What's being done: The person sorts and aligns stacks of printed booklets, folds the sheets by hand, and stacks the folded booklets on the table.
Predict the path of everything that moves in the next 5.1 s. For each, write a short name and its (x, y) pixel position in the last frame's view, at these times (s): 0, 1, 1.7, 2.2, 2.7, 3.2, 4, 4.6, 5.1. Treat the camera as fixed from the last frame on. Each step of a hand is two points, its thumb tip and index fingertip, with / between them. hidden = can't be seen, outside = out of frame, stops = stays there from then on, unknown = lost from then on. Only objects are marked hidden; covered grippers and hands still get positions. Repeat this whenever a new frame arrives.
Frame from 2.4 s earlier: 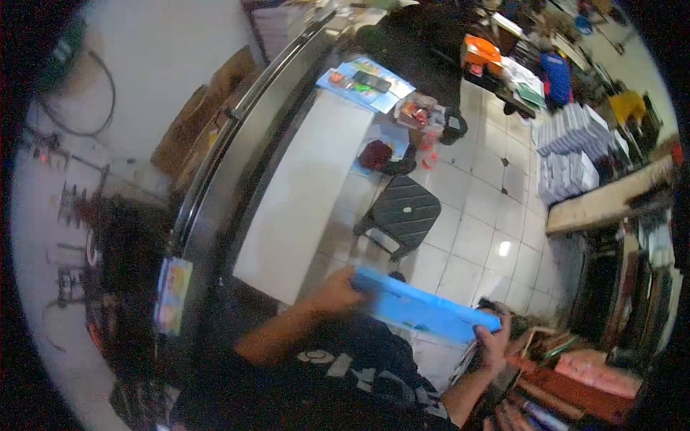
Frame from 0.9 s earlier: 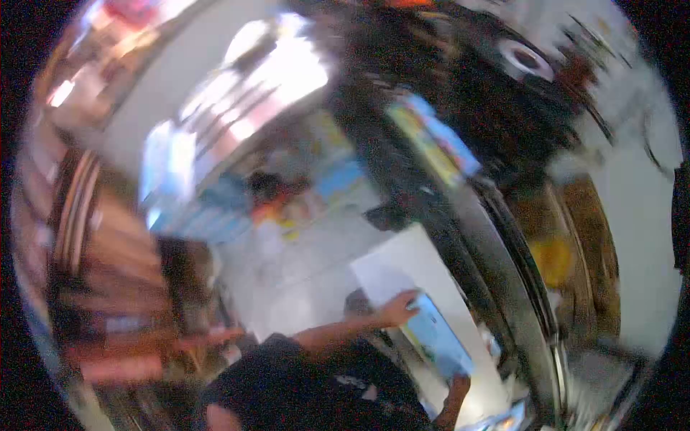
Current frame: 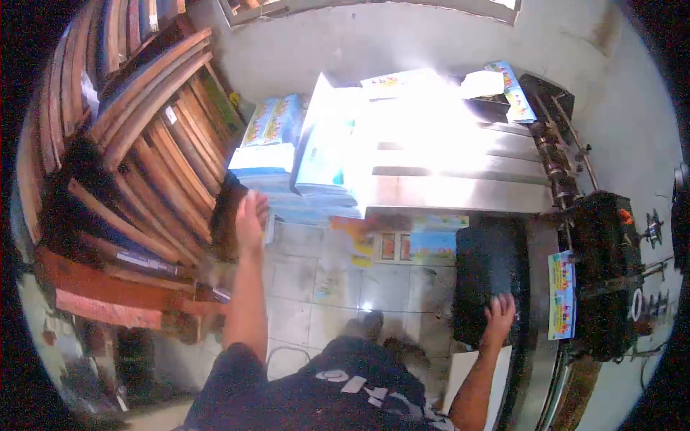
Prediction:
thick stack of blue booklets: (329, 156) (335, 144) (333, 141) (360, 149) (308, 234) (254, 372) (493, 232) (495, 242) (502, 238)
left hand: (247, 193)/(258, 192) (321, 139)/(322, 143) (317, 139)/(320, 144) (360, 158)/(341, 148) (323, 257)/(274, 252) (286, 366)/(279, 411) (474, 221)/(492, 210) (483, 230)/(496, 224) (512, 229)/(503, 232)
right hand: (496, 299)/(508, 292) (365, 143)/(368, 157) (361, 133)/(356, 149) unknown

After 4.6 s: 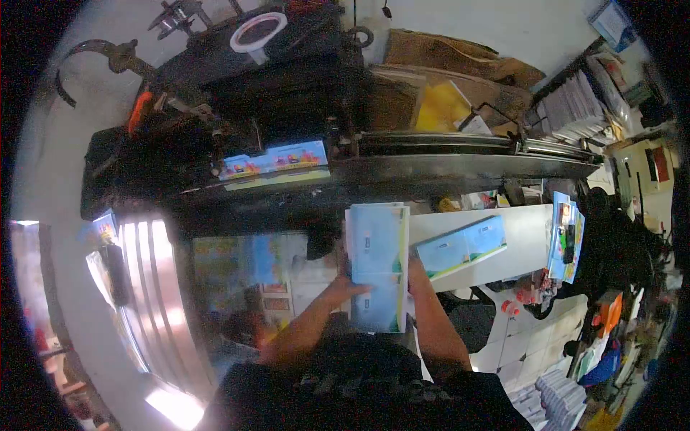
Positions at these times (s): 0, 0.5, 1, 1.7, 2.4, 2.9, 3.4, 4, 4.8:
left hand: (371, 291)/(355, 254) (366, 248)/(360, 240) (373, 238)/(377, 241) (353, 266)/(375, 269) (366, 237)/(351, 228) (368, 245)/(347, 230) (383, 215)/(365, 187) (401, 221)/(384, 208) (383, 213)/(374, 190)
right hand: (402, 247)/(394, 248) (409, 223)/(397, 224) (417, 221)/(391, 223) (392, 281)/(401, 269) (379, 276)/(408, 251) (382, 271)/(407, 254) (376, 325)/(383, 290) (363, 314)/(358, 302) (354, 344)/(363, 305)

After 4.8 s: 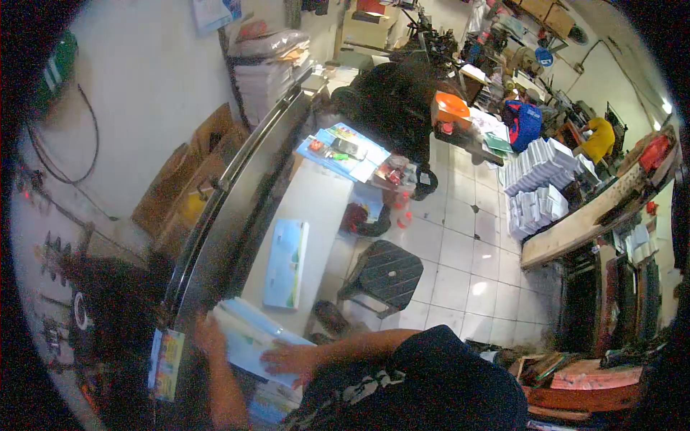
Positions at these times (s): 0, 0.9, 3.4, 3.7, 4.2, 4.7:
left hand: (214, 317)/(199, 314) (226, 358)/(218, 351) (222, 362)/(200, 364) (214, 386)/(194, 392) (206, 381)/(186, 393) (292, 250)/(266, 251)
right hand: (299, 390)/(266, 368) (288, 357)/(268, 342) (597, 363)/(595, 358) (594, 348)/(593, 340) (566, 241)/(561, 233) (398, 246)/(401, 238)

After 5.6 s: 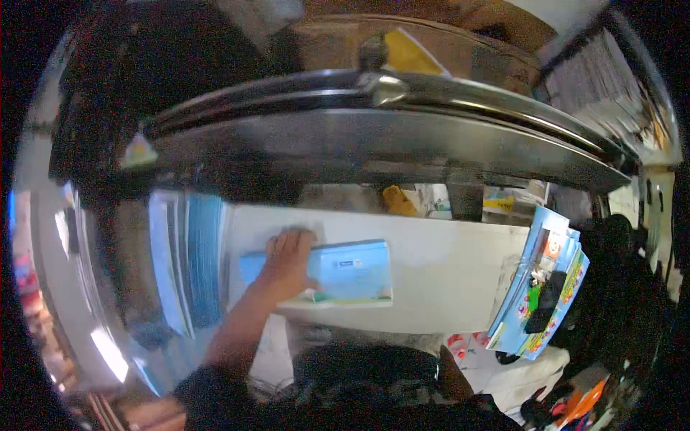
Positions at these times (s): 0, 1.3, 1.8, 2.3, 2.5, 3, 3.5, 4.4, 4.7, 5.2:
thin stack of blue booklets: (318, 274) (318, 363) (345, 349) (341, 376) (347, 368) (324, 355) (317, 358) (366, 391) (366, 391) (353, 380)
blue illustrated booklet: hidden hidden (391, 251) (382, 254) (398, 240) outside (321, 51) (280, 65) stops
blue illustrated booklet: hidden hidden hidden hidden hidden (362, 310) (362, 310) (372, 319) (367, 316) (369, 295)
left hand: (318, 287)/(312, 239) (295, 312)/(269, 284) (271, 314)/(261, 302) (289, 318)/(271, 295) (317, 321)/(287, 295) (309, 324)/(284, 295) (308, 329)/(288, 300) (277, 271)/(273, 260) (276, 268)/(271, 257) (364, 351)/(360, 337)
right hand: (428, 344)/(434, 333) (407, 368)/(387, 369) (368, 354)/(373, 335) (375, 351)/(382, 329) (396, 289)/(402, 269) (246, 427)/(147, 403) (294, 182)/(287, 161) (384, 349)/(381, 330) (371, 342)/(363, 320) (395, 282)/(384, 261)

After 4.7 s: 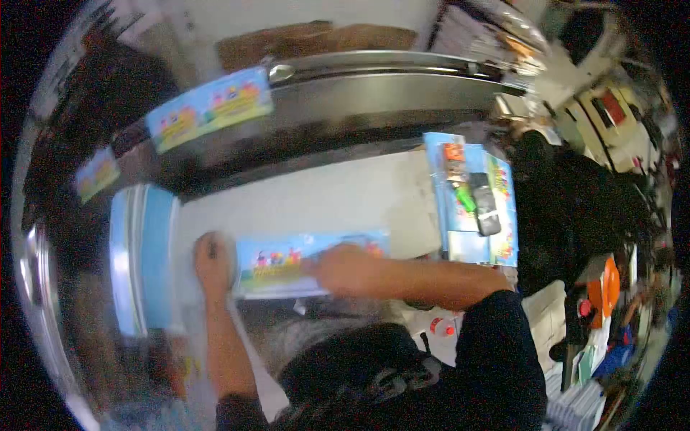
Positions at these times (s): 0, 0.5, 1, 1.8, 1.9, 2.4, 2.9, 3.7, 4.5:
thin stack of blue booklets: (307, 280) (309, 291) (309, 281) (290, 267) (284, 270) (296, 283) (305, 265) (318, 270) (324, 258)
blue illustrated booklet: (310, 262) (303, 230) (306, 217) (341, 76) stops
blue illustrated booklet: hidden hidden hidden (280, 267) (270, 272) (294, 255) (361, 64) (195, 120) (195, 120)
blue illustrated booklet: hidden hidden hidden hidden hidden hidden (288, 271) (291, 260) (99, 175)
left hand: (219, 243)/(213, 234) (320, 300)/(309, 280) (314, 301)/(301, 276) (223, 253)/(208, 243) (218, 255)/(202, 247) (220, 251)/(210, 242) (223, 250)/(212, 242) stops
right hand: (321, 280)/(306, 262) (314, 192)/(302, 184) (314, 172)/(303, 166) (320, 303)/(307, 275) (317, 301)/(305, 273) (339, 228)/(325, 216) (391, 87)/(380, 74) (325, 240)/(319, 232) (333, 252)/(321, 222)

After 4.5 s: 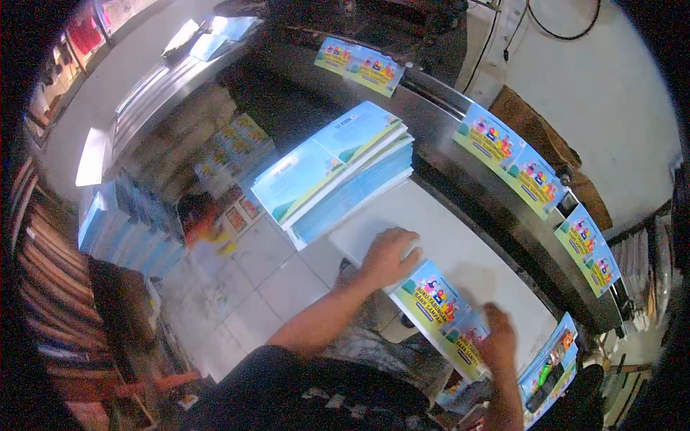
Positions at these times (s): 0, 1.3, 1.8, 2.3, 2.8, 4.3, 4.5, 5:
blue illustrated booklet: (586, 249) (586, 249) (586, 249) (586, 249) (326, 58) (459, 330) (460, 332) (444, 332)
left hand: (419, 253)/(416, 239) (290, 283)/(282, 262) (271, 108)/(270, 109) (329, 66)/(333, 75) (297, 53)/(296, 58) (371, 313)/(383, 253) (373, 306)/(381, 283) (355, 309)/(365, 282)
right hand: (471, 332)/(487, 308) (555, 294)/(561, 277) (498, 255)/(504, 254) (496, 256)/(502, 257) (491, 257)/(503, 255) (526, 355)/(538, 338) (522, 359)/(532, 342) (517, 350)/(525, 336)

